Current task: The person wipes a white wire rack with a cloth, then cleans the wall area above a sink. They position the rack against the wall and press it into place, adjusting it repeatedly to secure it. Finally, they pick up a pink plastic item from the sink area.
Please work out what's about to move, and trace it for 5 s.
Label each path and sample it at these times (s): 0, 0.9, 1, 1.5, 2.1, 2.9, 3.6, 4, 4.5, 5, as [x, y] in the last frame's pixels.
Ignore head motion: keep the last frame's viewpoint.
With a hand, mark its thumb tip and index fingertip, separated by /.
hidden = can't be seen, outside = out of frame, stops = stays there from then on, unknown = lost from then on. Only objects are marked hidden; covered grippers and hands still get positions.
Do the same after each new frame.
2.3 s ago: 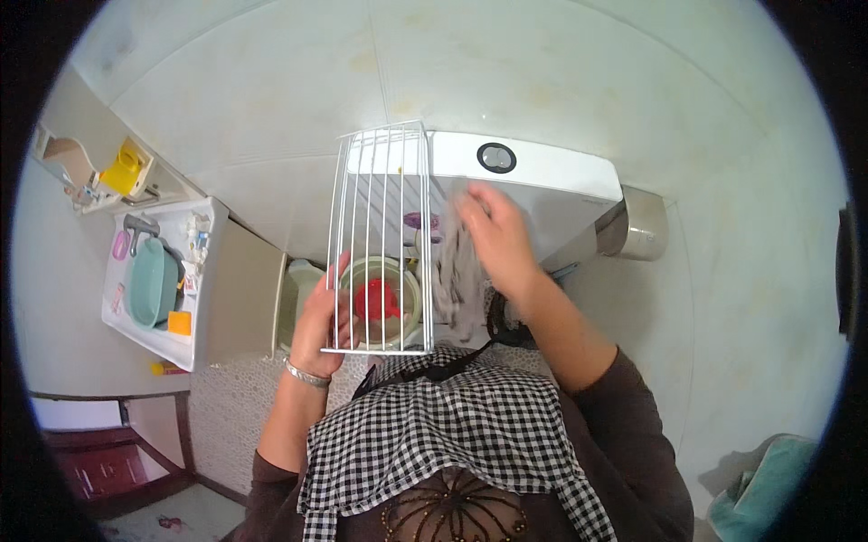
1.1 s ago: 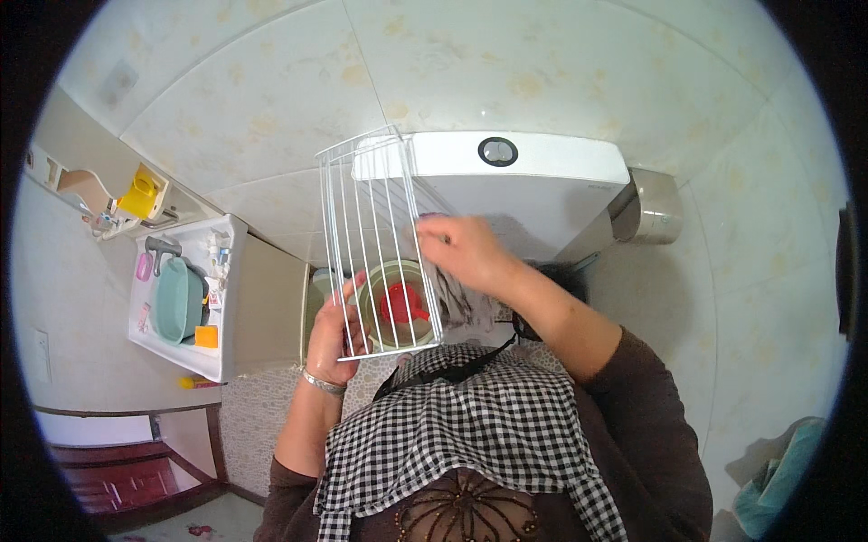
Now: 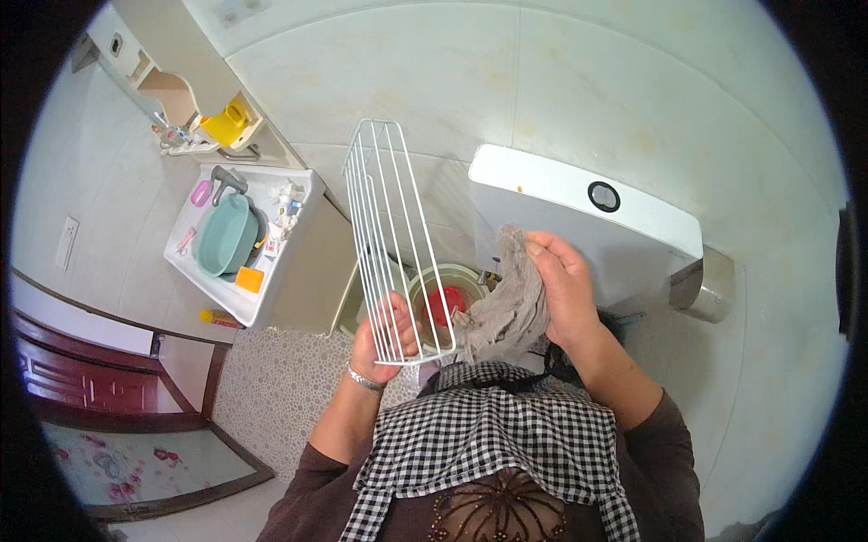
white wire rack: [393, 241] [432, 250] [438, 249] [432, 286] [452, 291] [428, 278] [381, 279] [391, 272] [412, 280] [432, 370]
gray cloth: [507, 305] [436, 338] [457, 344] [478, 367] [465, 303] [490, 311] [460, 319] [427, 332] [424, 360] [467, 371]
left hand: [386, 301]/[397, 311] [388, 310]/[410, 320] [370, 308]/[393, 301] [412, 285]/[407, 250] [425, 284]/[443, 258] [407, 271]/[405, 236] [331, 250]/[363, 244] [330, 253]/[367, 236] [372, 257]/[400, 263] [438, 309]/[429, 348]
right hand: [523, 252]/[508, 243] [431, 308]/[425, 293] [432, 303]/[432, 292] [429, 339]/[442, 330] [432, 264]/[428, 250] [474, 249]/[468, 253] [465, 321]/[469, 304] [435, 377]/[430, 359] [416, 361]/[429, 346] [462, 374]/[477, 362]

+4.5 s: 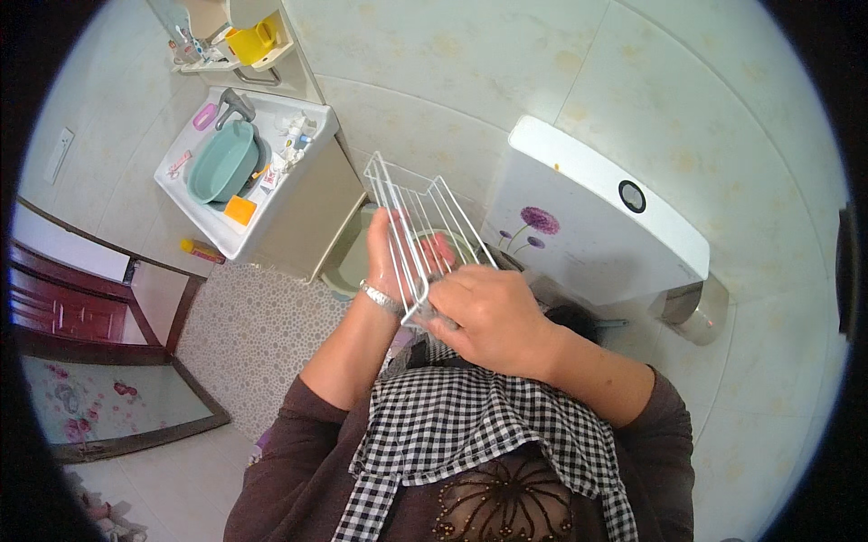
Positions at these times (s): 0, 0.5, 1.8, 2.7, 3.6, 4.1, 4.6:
white wire rack: [423, 237] [442, 334] [469, 306] [448, 274] [473, 282] [476, 283] [464, 285]
gray cloth: [437, 322] [481, 341] [536, 311] [500, 323] [495, 329] [551, 291] [531, 284]
left hand: [387, 204]/[412, 217] [462, 270]/[441, 311] [416, 274]/[413, 322] [466, 307]/[436, 335] [434, 261]/[429, 305] [388, 230]/[403, 291] [477, 276]/[444, 218]
right hand: [427, 322]/[445, 308] [477, 344]/[493, 334] [531, 343]/[533, 312] [504, 351]/[491, 341] [494, 349]/[492, 327] [540, 303]/[548, 272] [517, 265]/[524, 241]

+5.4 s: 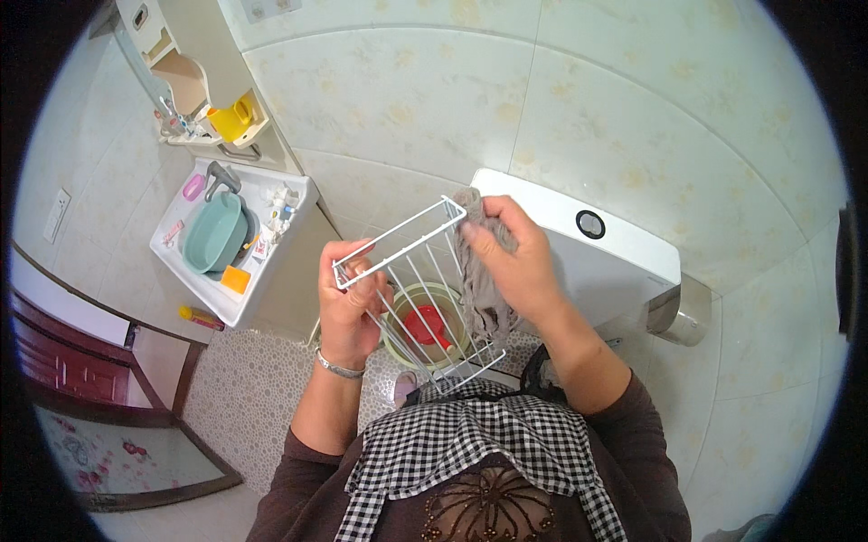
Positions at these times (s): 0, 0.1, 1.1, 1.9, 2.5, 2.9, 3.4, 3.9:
white wire rack: [420, 298] [418, 299] [413, 303] [427, 289] [434, 312] [542, 327] [458, 334] [455, 342]
gray cloth: [480, 278] [479, 277] [480, 328] [514, 331] [519, 346] [427, 318] [521, 335] [506, 370]
left hand: [364, 273]/[361, 244] [362, 281]/[356, 252] [334, 299]/[327, 261] [378, 288]/[352, 233] [382, 291]/[383, 286] [416, 322]/[422, 299] [401, 330]/[405, 321] [399, 329]/[393, 327]
right hand: [464, 227]/[471, 210] [455, 243]/[462, 233] [468, 309]/[479, 303] [518, 330]/[521, 323] [511, 335]/[518, 312] [433, 333]/[434, 307] [522, 340]/[520, 326] [509, 361]/[511, 345]

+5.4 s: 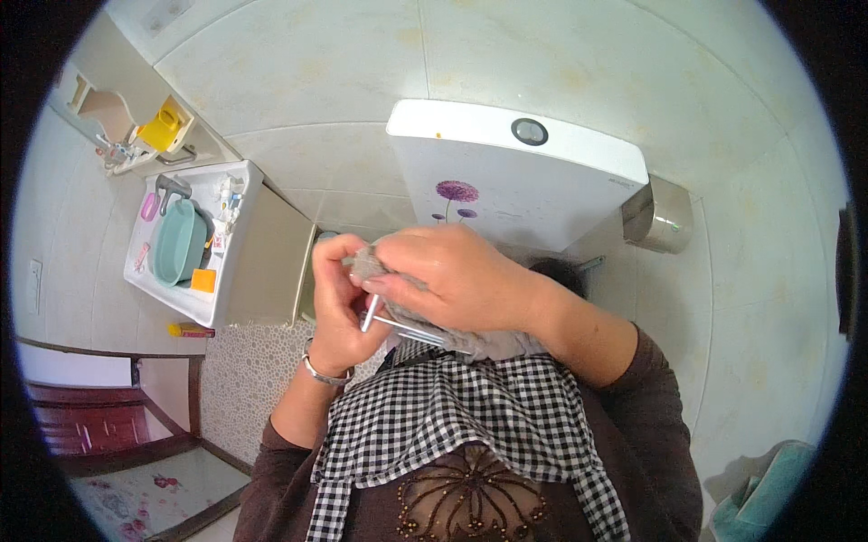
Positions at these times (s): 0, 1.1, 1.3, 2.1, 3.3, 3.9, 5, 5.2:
white wire rack: [420, 329] [423, 298] [406, 286] [416, 296] [408, 318] [398, 300] [397, 295] [387, 306]
gray cloth: [387, 278] [540, 318] [537, 302] [556, 218] [457, 271] [451, 285] [424, 261] [396, 267]
left hand: [390, 297]/[363, 236] [339, 274]/[302, 231] [316, 265]/[292, 233] [397, 276]/[392, 248] [403, 279]/[401, 232] [391, 278]/[381, 241] [385, 272]/[385, 253] [366, 263]/[374, 242]
right hand: [377, 293]/[390, 275] [522, 305]/[543, 303] [525, 270]/[530, 283] [620, 150]/[574, 138] [451, 245]/[441, 230] [445, 317]/[443, 294] [425, 295]/[432, 279] [393, 297]/[423, 282]

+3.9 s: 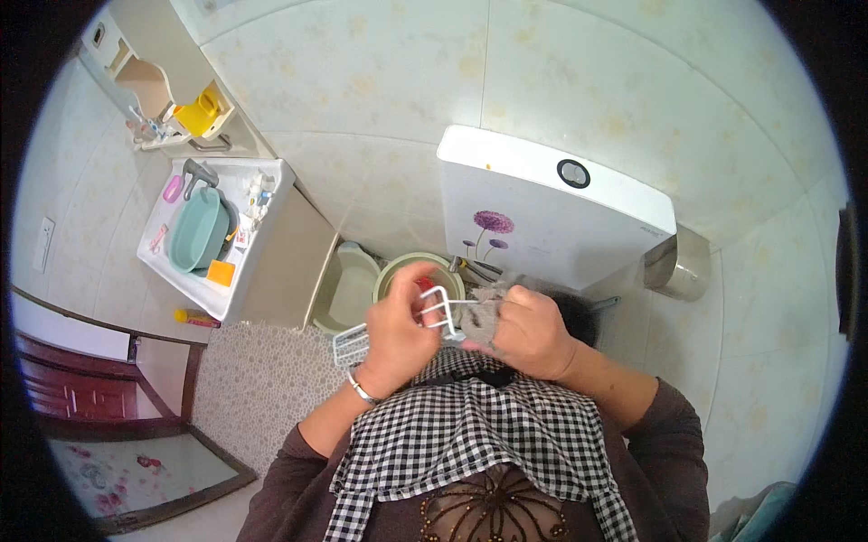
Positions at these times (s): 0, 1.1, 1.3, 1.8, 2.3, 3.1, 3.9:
white wire rack: [431, 322] [429, 317] [419, 327] [442, 308] [449, 251] [454, 270] [460, 270]
gray cloth: [484, 314] [464, 288] [437, 291] [490, 252] [464, 122] [467, 163] [527, 325]
left hand: [427, 300]/[423, 263] [420, 293]/[422, 275] [402, 282]/[414, 262] [413, 268]/[422, 252] [394, 186]/[374, 152] [396, 240]/[386, 202] [412, 227]/[400, 207]
right hand: [473, 345]/[476, 322] [460, 322]/[469, 307] [431, 320]/[461, 309] [478, 236]/[476, 237] [439, 167]/[464, 132] [469, 193]/[470, 179] [533, 349]/[532, 341]

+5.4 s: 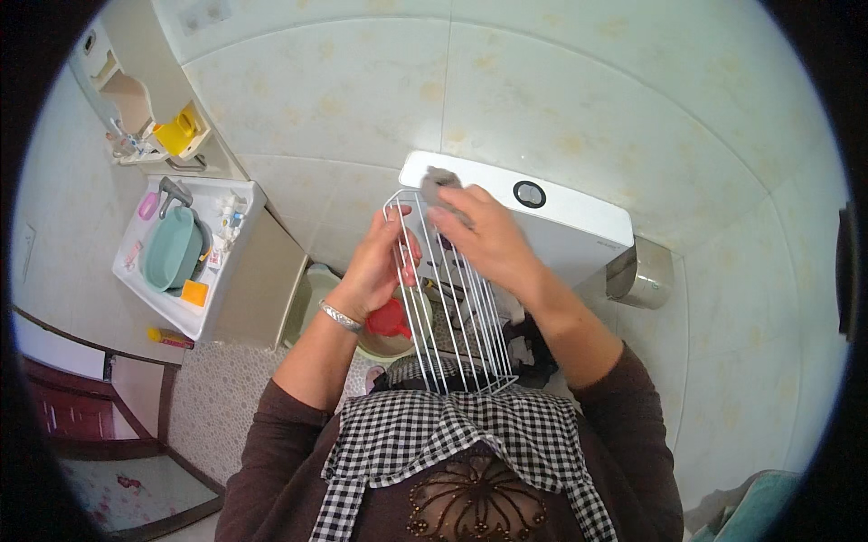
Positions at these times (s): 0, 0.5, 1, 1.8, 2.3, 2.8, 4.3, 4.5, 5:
white wire rack: [448, 295] [416, 295] [449, 315] [435, 314] [427, 290] [413, 282] [358, 281] [384, 281] [412, 278]
gray cloth: [442, 190] [465, 368] [403, 199] [432, 256] [448, 284] [464, 328] [500, 296] [477, 212] [381, 255]
left hand: [394, 213]/[411, 214] [365, 231]/[386, 229] [399, 209]/[421, 213] [399, 210]/[419, 209] [398, 215]/[414, 213] [372, 210]/[389, 213] [340, 308]/[327, 279] [363, 305]/[348, 274] [383, 327]/[375, 275]
right hand: [432, 220]/[435, 210] [469, 396]/[483, 386] [402, 245]/[399, 209] [429, 302]/[424, 273] [446, 322]/[443, 298] [464, 356]/[464, 341] [515, 240]/[509, 248] [486, 176]/[480, 147] [389, 264]/[378, 250]

